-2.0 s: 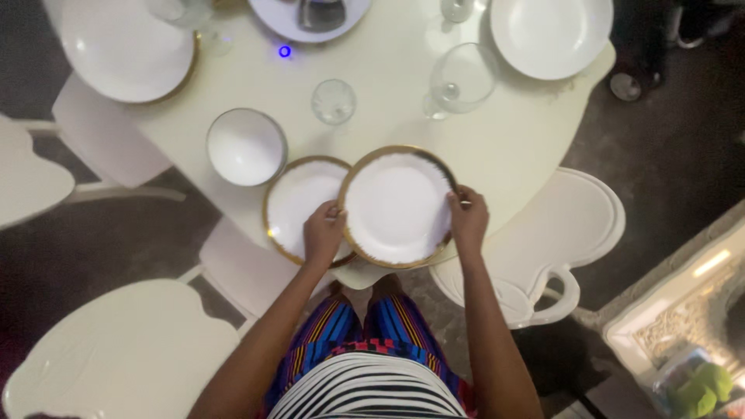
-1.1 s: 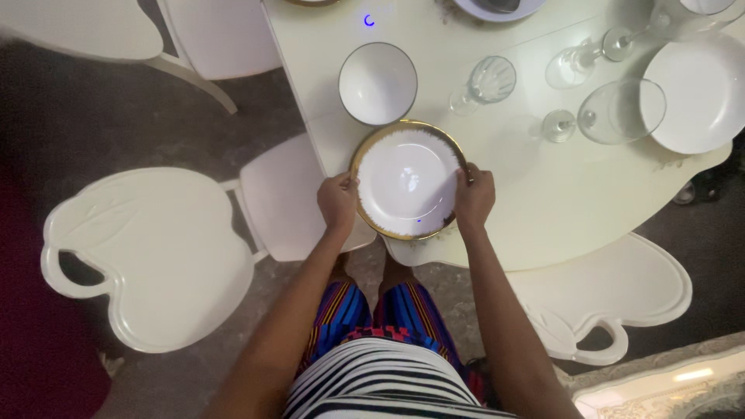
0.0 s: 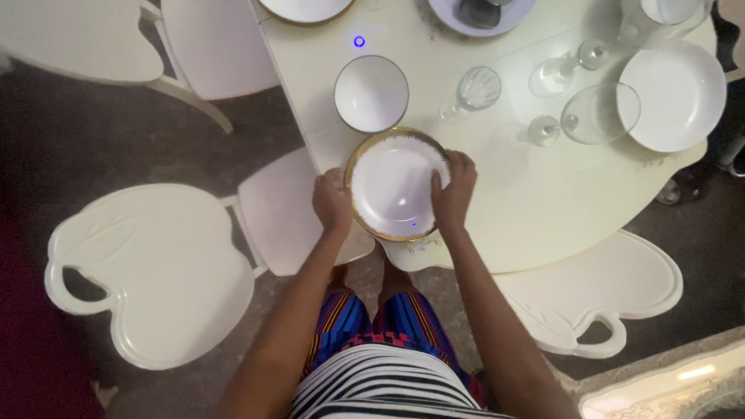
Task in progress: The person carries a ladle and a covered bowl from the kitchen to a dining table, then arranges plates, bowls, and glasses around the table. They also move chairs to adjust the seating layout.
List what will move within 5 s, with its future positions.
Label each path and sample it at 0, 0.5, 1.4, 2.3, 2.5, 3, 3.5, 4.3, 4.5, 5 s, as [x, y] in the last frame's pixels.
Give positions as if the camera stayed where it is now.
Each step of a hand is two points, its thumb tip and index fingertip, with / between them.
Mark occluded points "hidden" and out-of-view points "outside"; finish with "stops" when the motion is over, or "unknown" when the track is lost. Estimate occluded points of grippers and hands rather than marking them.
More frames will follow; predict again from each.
white bowl with dark rim: [668, 6] [668, 6] [668, 6] [668, 6] [668, 6] [668, 6] [668, 6] [668, 6] outside outside
left hand: [348, 183]/[338, 171] [392, 205]/[379, 163] [586, 368]/[613, 335] outside outside outside outside [697, 71]/[687, 60] [687, 74]/[675, 61] [633, 111]/[616, 121]
right hand: [435, 173]/[449, 150] [422, 195]/[437, 169] [611, 389]/[621, 373] outside outside outside outside outside outside outside

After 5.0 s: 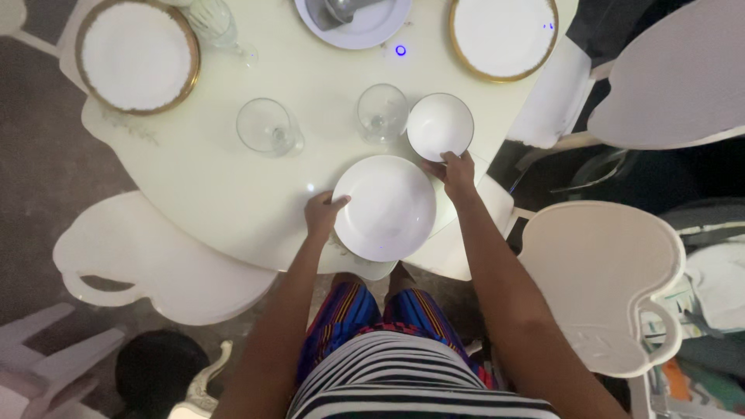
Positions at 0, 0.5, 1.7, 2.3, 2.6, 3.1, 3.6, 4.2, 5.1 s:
plain white deep plate: [384, 207] [384, 210] [211, 308] outside outside outside outside [30, 67] [112, 44]
white bowl with dark rim: [440, 127] [448, 157] [230, 266] [5, 399] outside outside outside outside [56, 37]
left hand: [348, 198]/[341, 198] [343, 200]/[337, 196] [187, 352]/[198, 341] outside outside outside outside outside [70, 25]/[75, 19]
right hand: [445, 154]/[447, 145] [459, 185]/[456, 176] [266, 276]/[263, 267] [29, 407]/[45, 381] outside outside outside outside [36, 68]/[64, 64]

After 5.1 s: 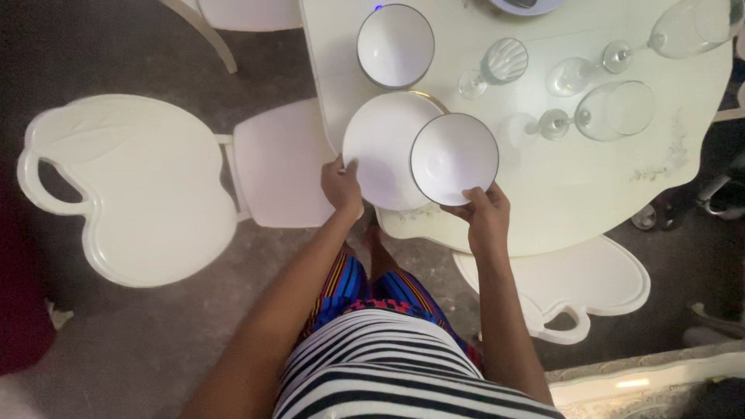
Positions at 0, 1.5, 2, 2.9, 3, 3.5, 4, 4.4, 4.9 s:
white bowl with dark rim: [454, 159] [398, 45] stops
left hand: [355, 162]/[347, 157] [363, 53]/[357, 29] [363, 53]/[357, 26] [349, 158]/[336, 127] [359, 171]/[346, 139] [319, 203]/[295, 176] [117, 320]/[71, 308] outside outside
right hand: [470, 191]/[462, 177] [426, 57]/[428, 42] [424, 56]/[430, 34] [440, 159]/[440, 146] [442, 165]/[439, 153] [394, 183]/[387, 169] [149, 279]/[133, 267] [10, 358]/outside outside

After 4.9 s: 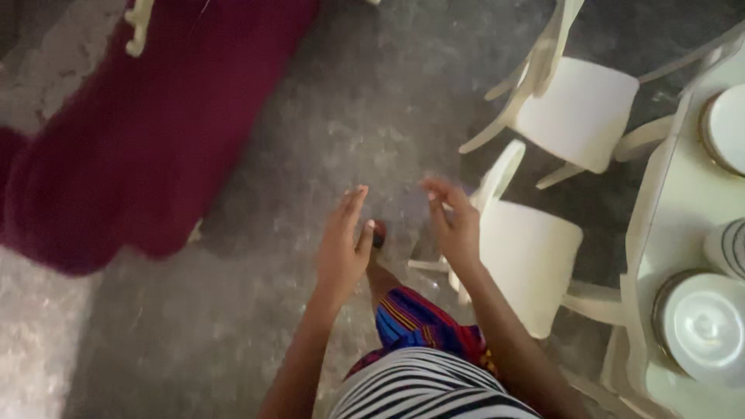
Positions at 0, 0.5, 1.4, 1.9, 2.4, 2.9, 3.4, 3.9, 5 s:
left hand: [370, 221]/[363, 189] [359, 64]/[353, 32] outside outside outside outside outside outside outside
right hand: [432, 195]/[429, 180] [422, 50]/[420, 38] outside outside outside outside outside outside outside

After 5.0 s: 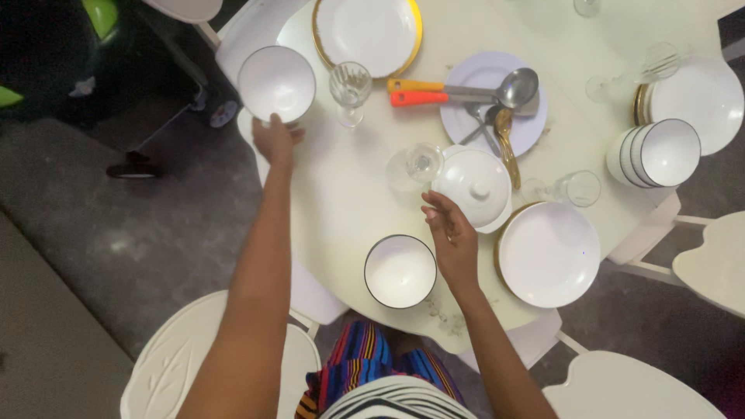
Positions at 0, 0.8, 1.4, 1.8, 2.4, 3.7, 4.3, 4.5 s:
white bowl with dark rim: [277, 85] [410, 247] [411, 275] [406, 271] [405, 270] hidden hidden hidden
gold-rimmed white plate: [367, 29] [367, 29] [367, 29] [367, 29] [367, 29] [367, 29] [372, 31] [372, 13]
left hand: [275, 118]/[266, 111] [373, 270]/[371, 238] [380, 293]/[365, 261] [378, 289]/[357, 255] [380, 283]/[361, 256] [313, 56]/[298, 46] [328, 52]/[324, 40] [326, 35]/[320, 21]
right hand: [431, 214]/[432, 194] [453, 252]/[453, 230] [444, 279]/[445, 260] [437, 273]/[437, 254] [432, 275]/[438, 254] [417, 48]/[429, 27] [408, 49]/[422, 28] [414, 36]/[429, 16]

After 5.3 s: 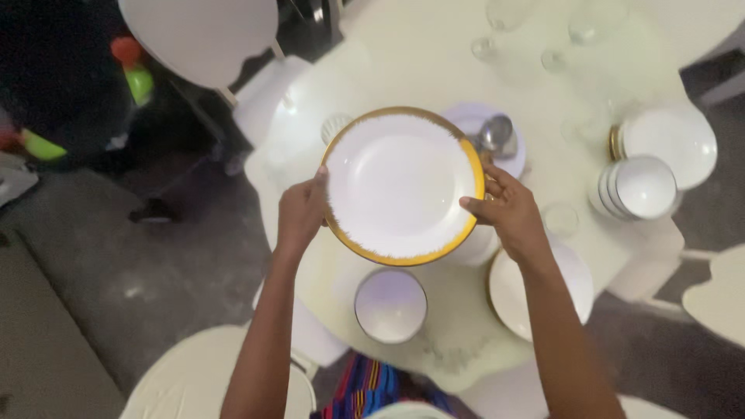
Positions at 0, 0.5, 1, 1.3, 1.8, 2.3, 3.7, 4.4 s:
gold-rimmed white plate: [402, 186] [459, 311] [509, 361] [545, 362] [491, 369] [490, 369] [531, 285] hidden
plain white deep plate: [545, 291] [545, 291] [545, 291] [545, 291] [545, 291] [551, 288] [631, 361] [552, 300]
left hand: [324, 169]/[329, 206] [391, 284]/[378, 313] [446, 342]/[434, 358] [495, 359]/[479, 360] [442, 373]/[435, 354] [441, 374]/[433, 355] [494, 295]/[481, 282] [470, 295]/[473, 287]
right hand: [464, 199]/[476, 163] [515, 333]/[526, 293] [560, 377]/[569, 342] [594, 374]/[599, 355] [571, 327]/[576, 325] [572, 323]/[580, 315] [634, 409]/[640, 405] [564, 339]/[573, 334]

